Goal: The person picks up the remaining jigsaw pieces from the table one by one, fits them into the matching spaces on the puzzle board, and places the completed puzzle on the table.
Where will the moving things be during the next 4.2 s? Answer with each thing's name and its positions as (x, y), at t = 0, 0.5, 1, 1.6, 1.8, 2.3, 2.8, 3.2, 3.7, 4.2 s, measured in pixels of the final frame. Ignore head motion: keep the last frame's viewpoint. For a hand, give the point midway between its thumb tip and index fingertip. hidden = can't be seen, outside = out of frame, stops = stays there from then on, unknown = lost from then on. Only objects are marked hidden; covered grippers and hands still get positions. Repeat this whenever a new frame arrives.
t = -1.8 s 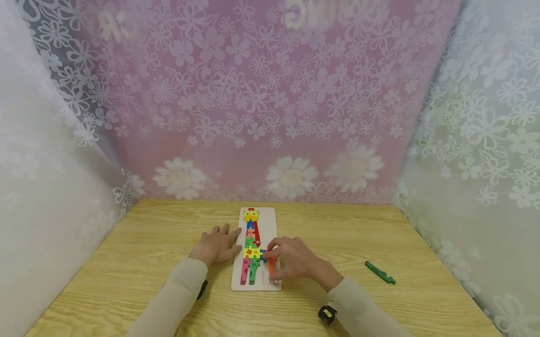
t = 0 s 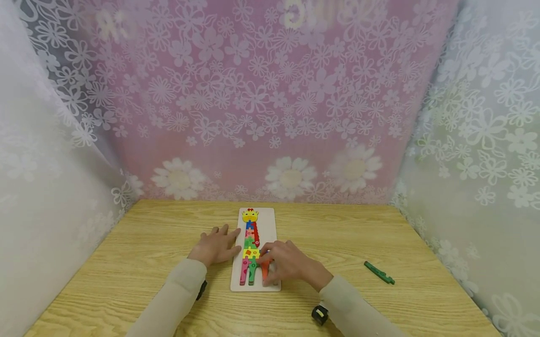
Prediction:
right hand: (264, 274) (264, 274) (264, 274) (265, 274) (265, 274) (264, 274) (266, 274) (287, 266) (328, 263) (363, 270)

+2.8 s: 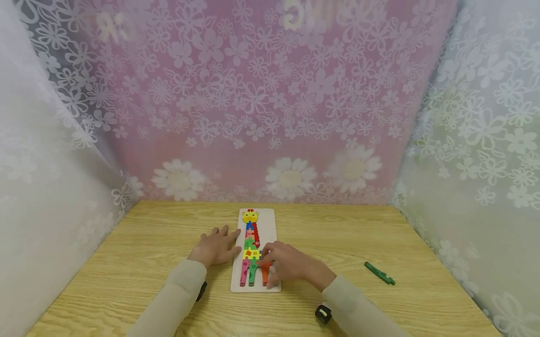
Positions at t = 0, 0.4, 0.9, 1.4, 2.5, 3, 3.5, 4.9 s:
dark green leg puzzle piece: (380, 273) (380, 273) (380, 273) (380, 273) (357, 265) (345, 265) (344, 262) (314, 257)
right hand: (266, 274) (287, 267) (328, 264) (363, 270) (356, 266) (347, 265) (345, 263) (317, 259)

